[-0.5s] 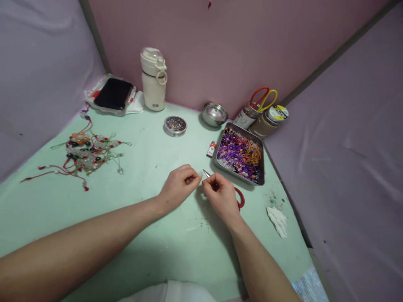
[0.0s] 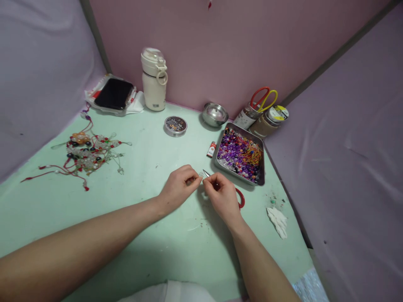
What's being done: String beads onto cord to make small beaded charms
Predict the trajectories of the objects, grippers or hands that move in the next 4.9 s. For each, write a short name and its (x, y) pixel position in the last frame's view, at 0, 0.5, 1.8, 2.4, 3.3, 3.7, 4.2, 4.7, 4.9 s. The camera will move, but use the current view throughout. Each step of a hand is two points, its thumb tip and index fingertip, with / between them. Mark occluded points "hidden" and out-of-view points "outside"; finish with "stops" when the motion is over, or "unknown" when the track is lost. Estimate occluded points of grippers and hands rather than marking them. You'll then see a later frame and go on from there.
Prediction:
left hand: (199, 178)/(198, 184) (200, 178)/(199, 185) (204, 185)/(200, 194) (204, 187)/(202, 195) (202, 176)/(202, 181) (197, 167)/(198, 170) (201, 169)/(199, 166) (198, 166)/(197, 168) (200, 170)/(199, 171)
right hand: (205, 181)/(207, 186) (206, 179)/(205, 182) (207, 179)/(210, 182) (221, 168)/(217, 171) (211, 174)/(211, 174) stops

